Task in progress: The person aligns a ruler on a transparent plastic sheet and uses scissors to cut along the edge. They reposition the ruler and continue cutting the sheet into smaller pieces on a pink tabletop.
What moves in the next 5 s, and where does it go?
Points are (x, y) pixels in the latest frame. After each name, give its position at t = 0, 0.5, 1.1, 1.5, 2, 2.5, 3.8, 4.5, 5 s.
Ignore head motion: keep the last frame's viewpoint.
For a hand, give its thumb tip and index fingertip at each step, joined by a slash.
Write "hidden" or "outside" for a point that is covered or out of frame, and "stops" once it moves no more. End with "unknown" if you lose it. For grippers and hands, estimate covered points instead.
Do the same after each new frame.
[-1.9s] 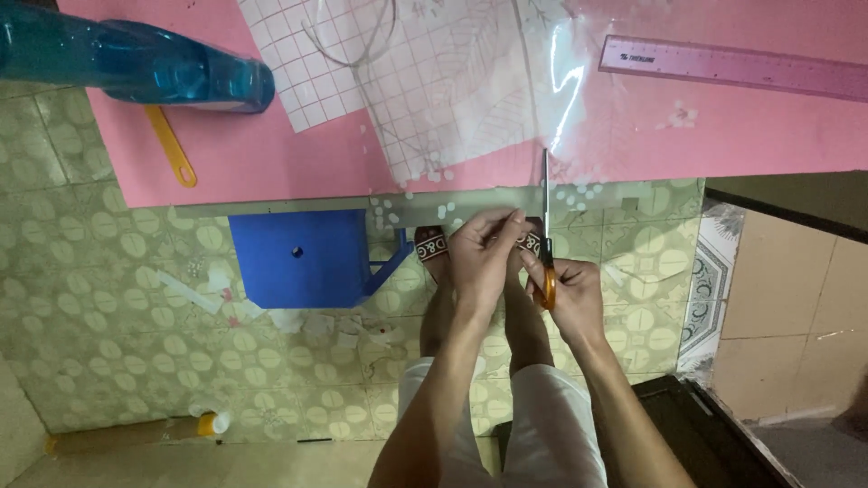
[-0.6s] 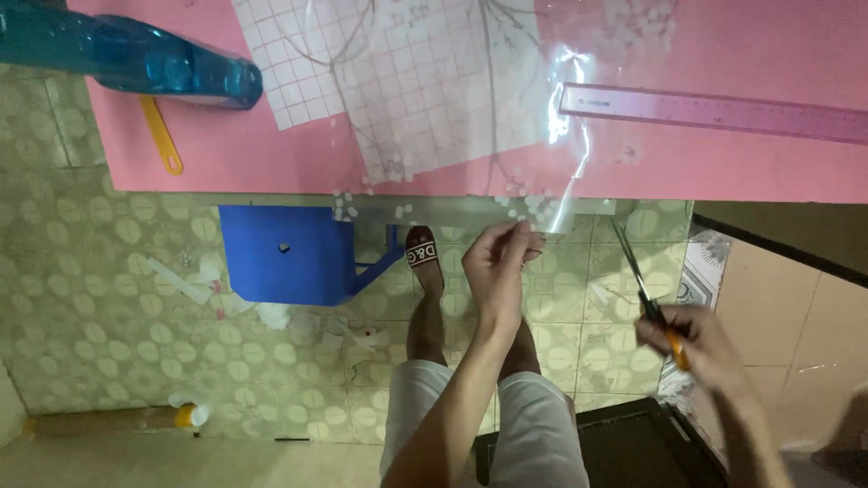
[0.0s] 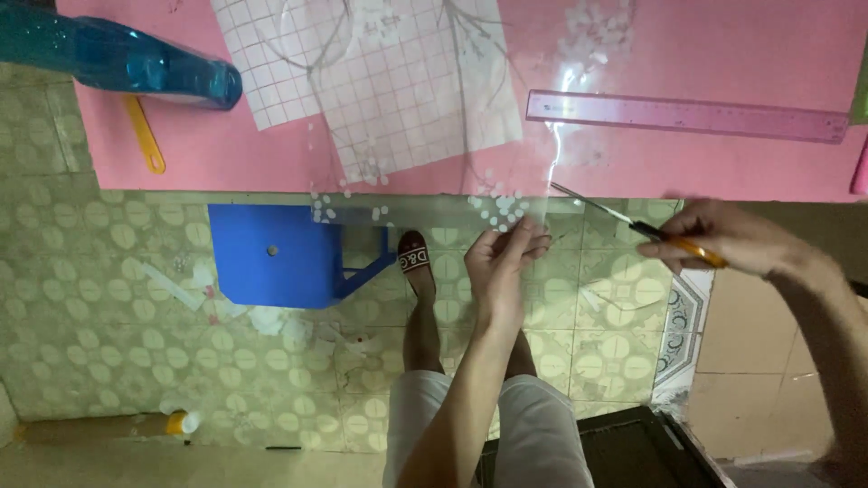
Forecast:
orange-handled scissors: (646, 229) (627, 200) (656, 269) (678, 293) (672, 272) (670, 247) (826, 57) (753, 199) (508, 247)
transparent floral plastic sheet: (461, 106) (450, 116) outside (471, 15) (463, 23) (466, 45) outside outside (604, 29)
pink plastic ruler: (686, 117) (686, 117) (686, 117) (686, 117) (686, 117) (686, 117) (761, 18) (737, 26) (721, 32)
left hand: (530, 223)/(532, 219) (528, 228)/(530, 218) (536, 192)/(530, 194) (523, 212)/(521, 217) (547, 219)/(536, 222) (536, 197)/(502, 202) unknown
right hand: (653, 250)/(673, 274) (632, 226)/(671, 243) (654, 292)/(678, 315) (664, 329)/(683, 349) (671, 298)/(717, 330) (668, 273)/(712, 301) (846, 0)/(728, 84) (725, 174)/(728, 195) (493, 261)/(497, 301)

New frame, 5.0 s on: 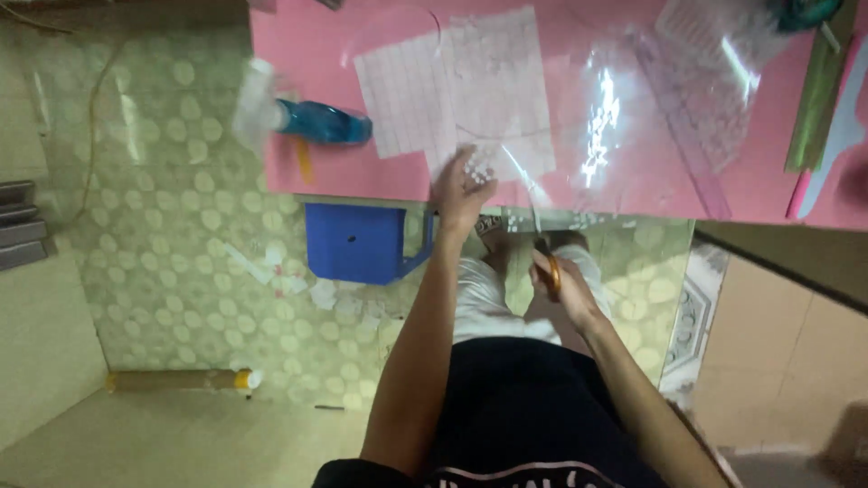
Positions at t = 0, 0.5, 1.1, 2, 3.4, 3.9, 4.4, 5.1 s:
orange-handled scissors: (542, 247) (530, 250) (527, 242) (516, 232) (513, 236) (510, 239) (508, 235) (506, 232)
transparent floral plastic sheet: (610, 119) (610, 126) (601, 131) (598, 132) (598, 135) (597, 134) (594, 131) (592, 126)
left hand: (493, 177)/(467, 147) (492, 177)/(467, 163) (493, 187)/(475, 178) (493, 194)/(469, 181) (493, 195)/(471, 186) (490, 198)/(472, 189) (489, 202)/(475, 196) (488, 197)/(476, 196)
right hand: (533, 255)/(533, 281) (526, 256)/(527, 290) (521, 247)/(522, 278) (507, 236)/(513, 267) (505, 243)/(510, 271) (501, 245)/(507, 276) (500, 240)/(507, 272) (497, 238)/(505, 270)

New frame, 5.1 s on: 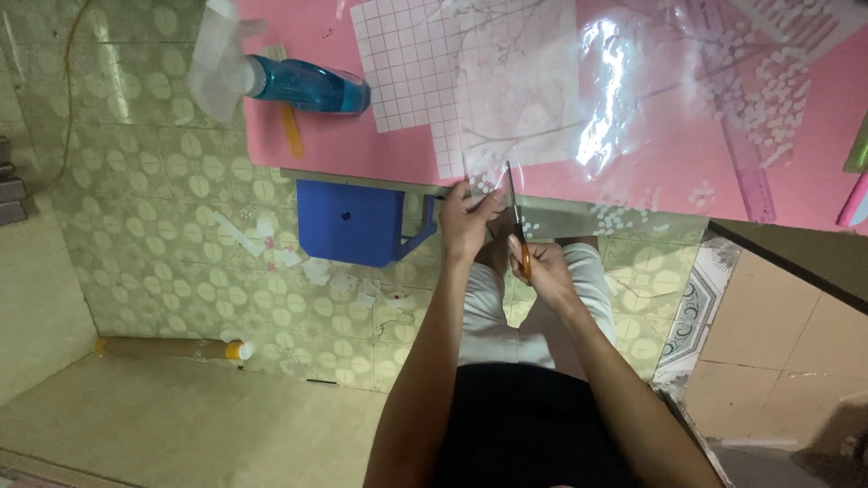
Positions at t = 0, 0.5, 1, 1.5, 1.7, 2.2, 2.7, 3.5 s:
orange-handled scissors: (518, 228) (515, 221) (514, 220) (513, 216) (512, 215) (513, 213) (514, 215) (666, 206)
transparent floral plastic sheet: (631, 111) (626, 109) (626, 109) (625, 108) (625, 107) (626, 106) (628, 106) (663, 175)
left hand: (502, 188)/(487, 186) (497, 188)/(485, 185) (497, 189)/(489, 184) (498, 187)/(490, 183) (498, 187)/(489, 182) (500, 189)/(489, 184) (495, 190)/(483, 180) (459, 198)/(470, 176)
right hand: (508, 235)/(514, 270) (506, 230)/(512, 265) (505, 229)/(510, 264) (502, 227)/(510, 260) (502, 225)/(509, 259) (501, 223)/(507, 255) (503, 224)/(509, 260) (621, 226)/(623, 219)

